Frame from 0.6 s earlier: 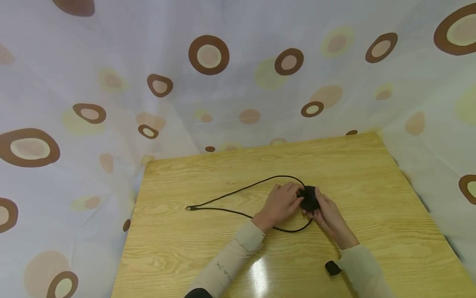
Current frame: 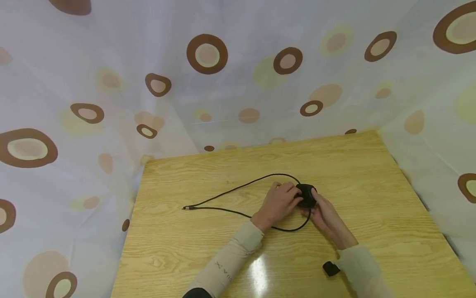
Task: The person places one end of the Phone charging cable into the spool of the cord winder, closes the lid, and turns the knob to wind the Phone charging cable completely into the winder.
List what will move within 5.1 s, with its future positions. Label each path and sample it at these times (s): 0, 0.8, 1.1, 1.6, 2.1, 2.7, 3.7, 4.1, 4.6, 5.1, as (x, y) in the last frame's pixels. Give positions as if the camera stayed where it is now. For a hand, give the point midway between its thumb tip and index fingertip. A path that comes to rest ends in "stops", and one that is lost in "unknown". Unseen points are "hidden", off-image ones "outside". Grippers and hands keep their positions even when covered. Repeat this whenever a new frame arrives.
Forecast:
black cord winder: (306, 196) (301, 195) (299, 195) (294, 196) (296, 198) (295, 201) stops
black phone charging cable: (268, 175) (269, 165) (269, 163) (264, 166) (266, 166) (263, 167) (263, 164) (263, 163) (258, 169) (261, 166)
left hand: (304, 194) (299, 192) (297, 193) (289, 196) (292, 194) (293, 197) (290, 198) (289, 198) (285, 198) (289, 196)
right hand: (311, 188) (306, 188) (306, 189) (300, 192) (302, 191) (301, 191) (299, 194) (298, 197) (293, 198) (297, 194)

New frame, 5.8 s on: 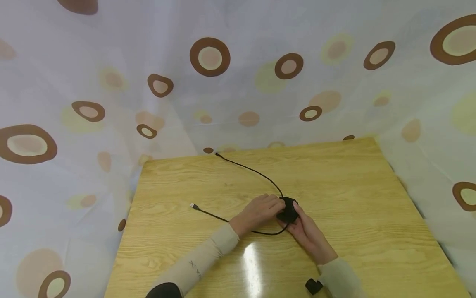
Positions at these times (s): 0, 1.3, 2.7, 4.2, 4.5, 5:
black cord winder: (288, 209) (285, 211) (281, 211) stops
black phone charging cable: (258, 172) (266, 169) (263, 172) (282, 165) (283, 164) (287, 168)
left hand: (287, 204) (282, 208) (280, 207) stops
right hand: (294, 198) (291, 205) (287, 203) (286, 204) (283, 205) (287, 206)

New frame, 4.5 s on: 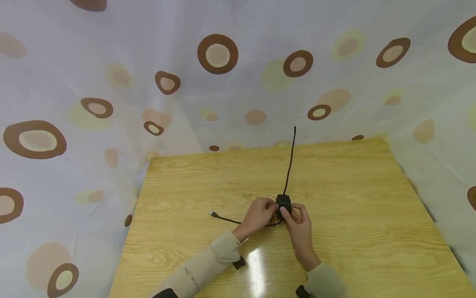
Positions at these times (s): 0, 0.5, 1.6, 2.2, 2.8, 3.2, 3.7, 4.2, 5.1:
black phone charging cable: (290, 163) (294, 167) (284, 178) (290, 178) (304, 178) (315, 178) (307, 177) (303, 177) (300, 177)

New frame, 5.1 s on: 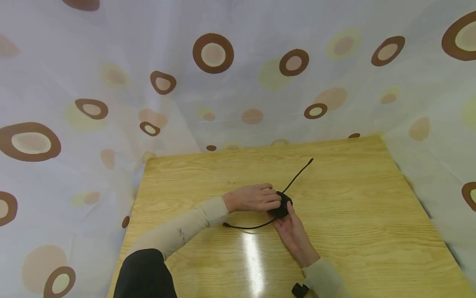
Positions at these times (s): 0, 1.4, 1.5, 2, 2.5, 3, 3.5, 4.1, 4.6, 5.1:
black cord winder: (280, 204) (281, 202) (281, 201) (280, 202) (279, 202) (280, 201) (282, 196) (284, 195) (280, 195) (280, 198)
black phone charging cable: (297, 175) (298, 173) (298, 172) (297, 174) (297, 173) (299, 177) (301, 178) (290, 176) (286, 176) (290, 178)

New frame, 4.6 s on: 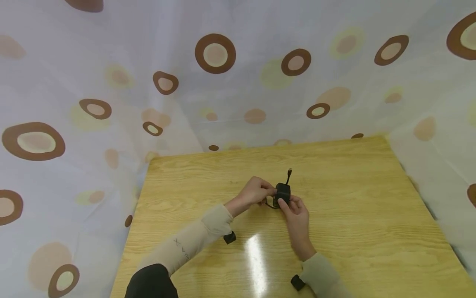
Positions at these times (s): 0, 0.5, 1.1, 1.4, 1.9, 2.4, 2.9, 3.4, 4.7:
left hand: (281, 191) (280, 196) (279, 202) (281, 201) (280, 196) (285, 193) (286, 190) (285, 189) (283, 200)

